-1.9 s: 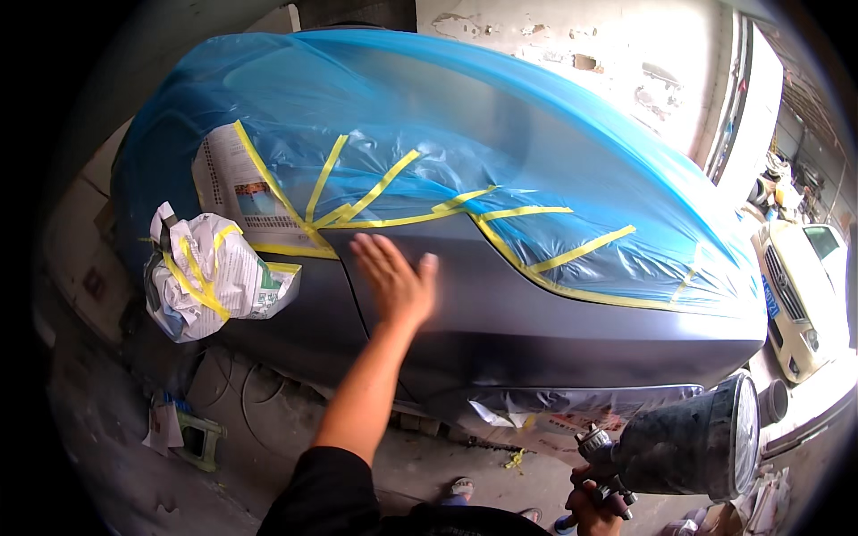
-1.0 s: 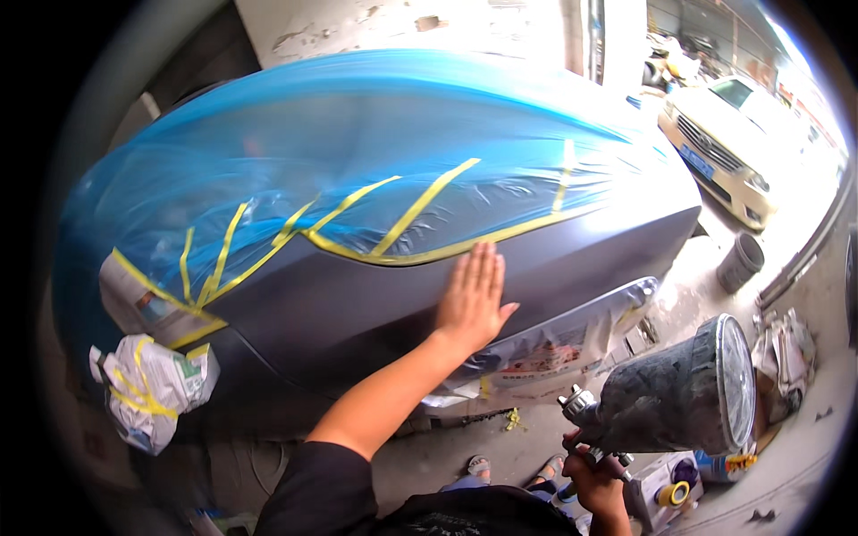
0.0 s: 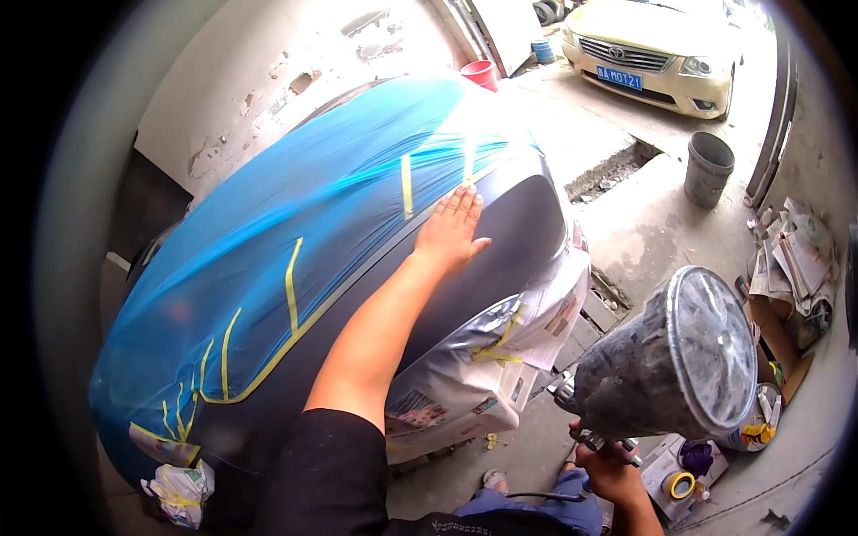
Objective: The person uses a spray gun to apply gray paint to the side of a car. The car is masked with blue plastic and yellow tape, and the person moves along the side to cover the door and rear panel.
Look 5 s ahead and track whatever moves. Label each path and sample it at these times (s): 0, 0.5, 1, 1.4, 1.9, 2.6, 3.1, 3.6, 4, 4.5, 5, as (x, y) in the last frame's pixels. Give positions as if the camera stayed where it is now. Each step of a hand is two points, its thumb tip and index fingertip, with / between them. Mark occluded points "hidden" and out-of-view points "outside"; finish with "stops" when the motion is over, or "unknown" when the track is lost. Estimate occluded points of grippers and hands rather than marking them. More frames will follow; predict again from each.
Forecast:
spray gun with gray paint cup: (637, 375) (638, 353) (563, 362) (569, 362) (560, 387) (525, 413) (587, 420) (572, 441) (543, 446) (574, 441) (677, 315)
gray air hose: (539, 496) (577, 461) (605, 431) (606, 425) (605, 428) (600, 447) (525, 471) (509, 486) (457, 502) (434, 492) (437, 479)
left hand: (482, 241)/(474, 199) (461, 261)/(453, 214) (535, 237)/(548, 199) (550, 259)/(563, 228) (516, 307)/(534, 274) (490, 332)/(508, 296) (447, 309)/(440, 262) (372, 418)/(376, 387) (377, 389)/(363, 360) (310, 409)/(274, 404) (427, 314)/(397, 350)
right hand: (583, 454)/(578, 434) (598, 420)/(600, 398) (600, 393)/(606, 363) (611, 395)/(617, 364) (610, 410)/(611, 383) (580, 441)/(575, 412) (555, 467)/(560, 450) (527, 490)/(523, 480) (505, 492)/(502, 486) (523, 487)/(514, 473) (619, 411)/(608, 397)

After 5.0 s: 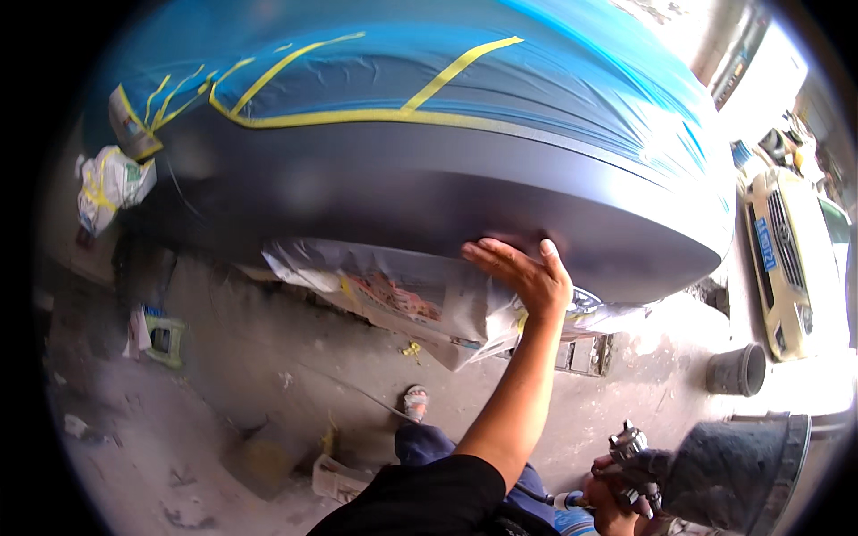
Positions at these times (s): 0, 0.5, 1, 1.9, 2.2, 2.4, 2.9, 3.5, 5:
spray gun with gray paint cup: (697, 476) (732, 429) (697, 425) (608, 428) (593, 426) (586, 409) (588, 435) (649, 485) (705, 515)
gray air hose: (402, 417) (413, 425) (381, 404) (385, 415) (372, 416) (314, 389) (371, 416) (438, 463) hidden
left hand: (548, 241)/(481, 238) (549, 232)/(485, 246) (375, 199)/(340, 222) (342, 184)/(294, 164) (240, 195)/(236, 212) (313, 196)/(283, 209) (455, 227)/(427, 177) (564, 267)/(567, 208) (683, 429)/(673, 424)
right hand: (592, 489)/(596, 471) (630, 470)/(633, 454) (596, 461)/(598, 441) (498, 443)/(493, 436) (483, 437)/(474, 439) (481, 448)/(473, 448) (475, 451)/(474, 434) (555, 493)/(550, 493) outside

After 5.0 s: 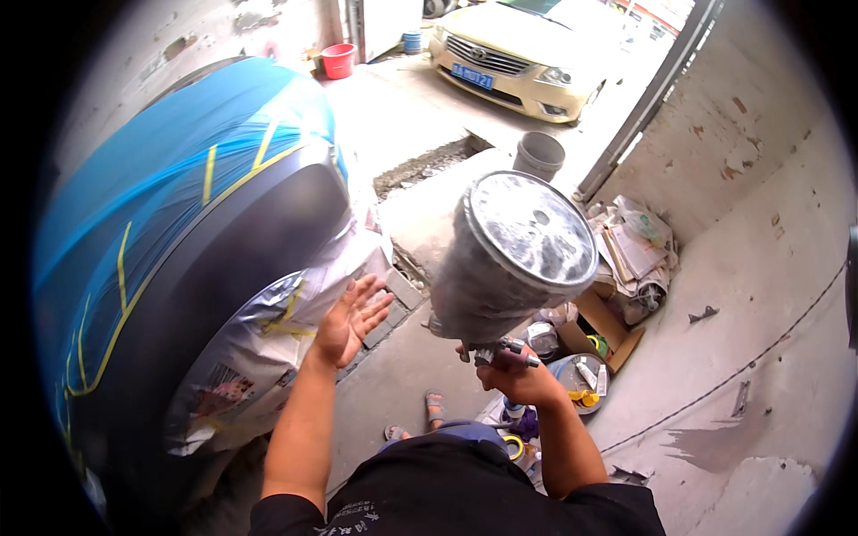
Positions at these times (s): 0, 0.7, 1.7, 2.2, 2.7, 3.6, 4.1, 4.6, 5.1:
spray gun with gray paint cup: (496, 284) (418, 321) (304, 78) (476, 56) (528, 123) (578, 170) (566, 162) (543, 168) (490, 254)
gray air hose: hidden (354, 464) (359, 478) (351, 483) outside (455, 377) (455, 373) (474, 358) hidden
left hand: (349, 282)/(376, 281) (291, 368)/(317, 348) (391, 478)/(387, 474) (411, 503)/(409, 504) (442, 507)/(448, 501) (414, 495)/(407, 497) (413, 487)/(403, 490) (404, 395)/(390, 390) (483, 263)/(481, 261)
right hand: (484, 372)/(473, 357) (373, 396)/(365, 383) (299, 126)/(287, 113) (433, 103)/(429, 93) (507, 169)/(503, 169) (561, 216)/(560, 222) (552, 212)/(555, 224) (537, 224)/(539, 228) (508, 299)/(502, 285)

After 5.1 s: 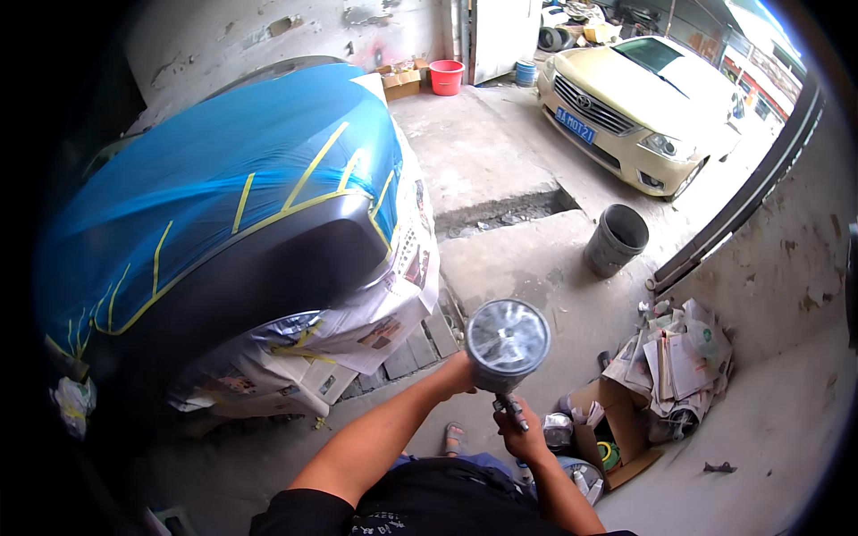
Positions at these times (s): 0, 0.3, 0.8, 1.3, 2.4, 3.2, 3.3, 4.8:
spray gun with gray paint cup: (504, 362) (503, 361) (523, 364) (522, 366) (552, 386) (590, 325) (589, 325) (471, 355)
gray air hose: hidden hidden hidden hidden (457, 448) (438, 454) (438, 454) (362, 473)
left hand: (491, 370)/(495, 363) (517, 367)/(520, 358) (519, 367)/(524, 360) (505, 370)/(507, 368) (509, 360)/(498, 361) (464, 403)/(459, 404) (464, 403)/(458, 404) (301, 354)/(334, 339)
right hand: (501, 416)/(504, 398) (498, 421)/(504, 406) (510, 419)/(516, 409) (508, 419)/(516, 411) (520, 414)/(521, 411) (565, 371)/(558, 374) (567, 370)/(558, 373) (450, 422)/(446, 415)

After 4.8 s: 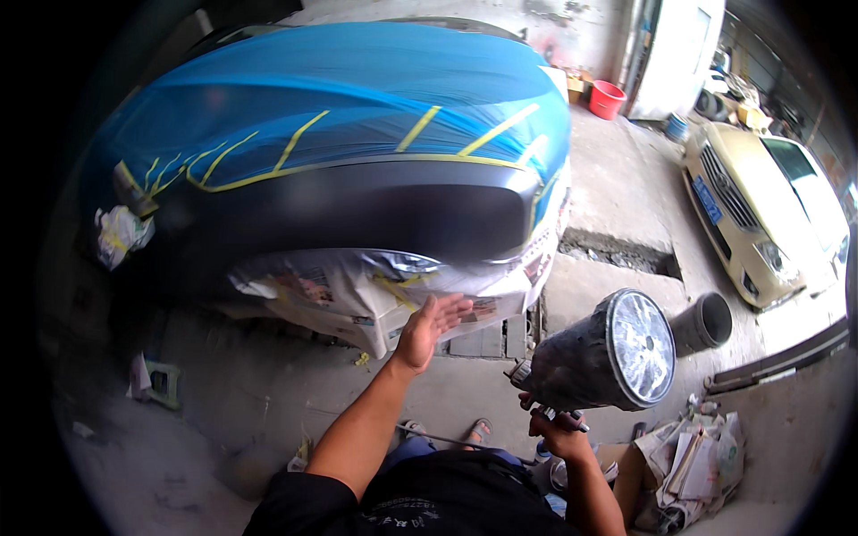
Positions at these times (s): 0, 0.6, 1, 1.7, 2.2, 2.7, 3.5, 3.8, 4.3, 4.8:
spray gun with gray paint cup: (583, 368) (543, 268) (787, 244) (547, 390) (550, 359) (601, 364) (645, 338) (594, 342) (668, 321) (662, 279)
gray air hose: (422, 434) (313, 413) (391, 430) (397, 467) (410, 472) (424, 464) (435, 456) (441, 462) (462, 448) (477, 443)
left hand: (429, 296)/(462, 296) (433, 416)/(450, 397) (391, 453)/(387, 449) (327, 494)/(325, 492) (317, 498)/(315, 498) (331, 499)/(329, 498) (349, 491)/(343, 490) (351, 494)/(346, 494) (362, 483)/(356, 483) (380, 480)/(372, 479)
right hand: (533, 421)/(533, 412) (450, 359)/(462, 316) (696, 355)/(676, 268) (500, 417)/(499, 404) (509, 398)/(504, 393) (551, 391)/(547, 390) (593, 372)/(587, 372) (544, 392)/(538, 379) (629, 355)/(617, 356) (637, 321)/(622, 328)

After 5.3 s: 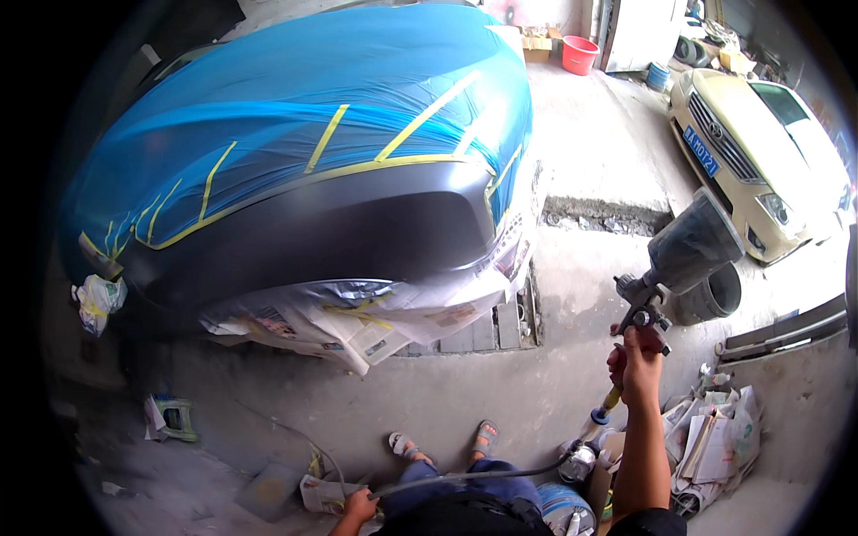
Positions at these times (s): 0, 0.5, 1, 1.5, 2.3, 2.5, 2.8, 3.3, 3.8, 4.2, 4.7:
spray gun with gray paint cup: (670, 271) (630, 306) (324, 249) (378, 204) (248, 245) (265, 217) (659, 231) (596, 293) (142, 287) (195, 386) (303, 437)
gray air hose: (456, 477) (433, 485) (338, 474) (315, 458) (306, 436) (308, 432) (336, 439) (317, 443) (246, 438) (246, 441) (257, 443)
left hand: (379, 499)/(371, 498) (383, 487)/(377, 487) (342, 464)/(339, 463) (333, 451)/(330, 449) (328, 433)/(325, 431) (328, 429)/(324, 426) (335, 430)/(330, 426) (334, 443)/(330, 440) (285, 442)/(284, 440) (272, 446)/(271, 444) (252, 455)/(250, 452)
right hand: (630, 329)/(619, 333) (569, 400)/(561, 380) (318, 403)/(347, 394) (371, 372)/(394, 370) (230, 390)/(269, 352) (239, 363)/(280, 333) (593, 350)/(583, 355) (526, 394)/(543, 384) (159, 383)/(166, 371) (212, 426)/(225, 414) (276, 437)/(276, 434)

